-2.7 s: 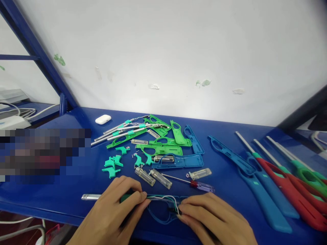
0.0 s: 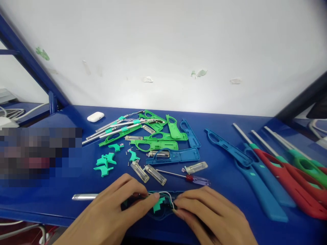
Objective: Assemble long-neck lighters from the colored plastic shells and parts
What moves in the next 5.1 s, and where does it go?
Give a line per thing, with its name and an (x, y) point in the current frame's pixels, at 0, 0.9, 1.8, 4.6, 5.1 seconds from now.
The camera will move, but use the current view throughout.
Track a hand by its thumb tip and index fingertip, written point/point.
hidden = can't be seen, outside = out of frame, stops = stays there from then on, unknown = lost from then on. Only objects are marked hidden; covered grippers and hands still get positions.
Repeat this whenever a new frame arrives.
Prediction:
left hand: (128, 199)/(163, 201) (133, 197)/(159, 194) (135, 193)/(162, 194) (131, 194)/(145, 192) (132, 192)/(147, 189)

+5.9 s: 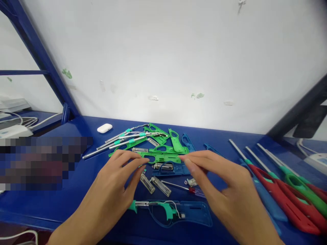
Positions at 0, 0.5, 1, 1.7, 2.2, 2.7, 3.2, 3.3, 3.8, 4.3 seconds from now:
clear fuel tank: (161, 186) (161, 186) (161, 186) (161, 186) (161, 186) (161, 186) (161, 186) (161, 186) (159, 183) (162, 179)
left hand: (144, 167)/(152, 164) (144, 162)/(151, 161) (140, 164)/(143, 171) (139, 163)/(134, 179) (136, 161)/(131, 182) (144, 163)/(131, 184) (139, 177)/(145, 176) (137, 174)/(144, 175) (133, 173)/(138, 174) (136, 168)/(146, 171)
right hand: (189, 164)/(177, 165) (153, 170)/(138, 161) (149, 174)/(135, 160) (148, 179)/(136, 157) (189, 149)/(188, 160) (192, 150)/(197, 167) (185, 154)/(184, 170) (173, 163)/(170, 167) (162, 186)/(164, 190) (170, 178)/(170, 183)

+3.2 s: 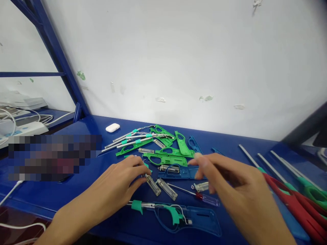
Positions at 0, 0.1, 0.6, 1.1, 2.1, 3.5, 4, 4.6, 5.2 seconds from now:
clear fuel tank: (167, 189) (167, 189) (166, 186) (168, 182) (173, 175) (174, 168) (174, 170) (169, 173) (168, 175)
small metal valve lever: hidden hidden hidden hidden hidden (155, 166) (155, 168) (154, 172) (154, 173)
left hand: (145, 177)/(151, 177) (144, 175)/(150, 176) (140, 173)/(144, 174) (142, 169)/(152, 172) (150, 170)/(150, 171) (154, 162)/(138, 170) (155, 164)/(137, 174) (155, 170)/(134, 175) (154, 167)/(135, 175)
right hand: (195, 158)/(193, 174) (181, 165)/(178, 169) (169, 189)/(171, 193) (177, 181)/(176, 187) (181, 177)/(178, 176) (178, 172)/(170, 166) (178, 172)/(170, 170) (177, 176)/(171, 181) (176, 181)/(176, 194)

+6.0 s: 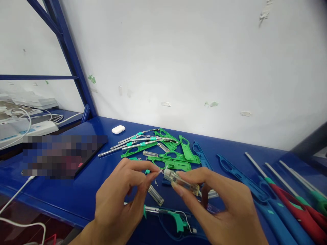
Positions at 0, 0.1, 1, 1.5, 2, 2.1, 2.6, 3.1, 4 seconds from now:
metal lighter neck with teal collar and wires: (145, 210) (145, 210) (145, 210) (145, 210) (145, 210) (145, 210) (144, 203) (146, 202) (149, 203)
clear fuel tank: (181, 182) (181, 182) (171, 200) (200, 175) (200, 201) (202, 212) (201, 235) (209, 230) (204, 214)
small metal valve lever: (161, 171) (162, 171) (155, 183) (181, 171) hidden hidden hidden hidden hidden
left hand: (148, 172)/(148, 190) (148, 173)/(147, 191) (136, 194)/(137, 217) (163, 180)/(170, 175) (174, 216)/(185, 214) (175, 217)/(185, 216) (174, 215)/(185, 219) (177, 205)/(183, 216) (180, 209)/(189, 216)
right hand: (178, 185)/(181, 187) (178, 186)/(181, 188) (169, 206)/(177, 217) (200, 177)/(188, 166) (193, 206)/(192, 210) (194, 213)/(189, 214) (200, 209)/(191, 225) (200, 207)/(201, 225) (204, 215)/(197, 214)

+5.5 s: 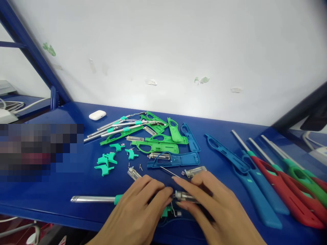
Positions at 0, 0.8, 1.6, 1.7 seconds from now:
clear fuel tank: (188, 197) (190, 202) (190, 204) (190, 204)
left hand: (158, 197)/(173, 193) (167, 211)/(170, 204) (173, 213)/(174, 210) (173, 213)/(174, 210)
right hand: (184, 197)/(175, 181) (188, 203)/(182, 198) (197, 206)/(182, 198) (196, 206)/(182, 198)

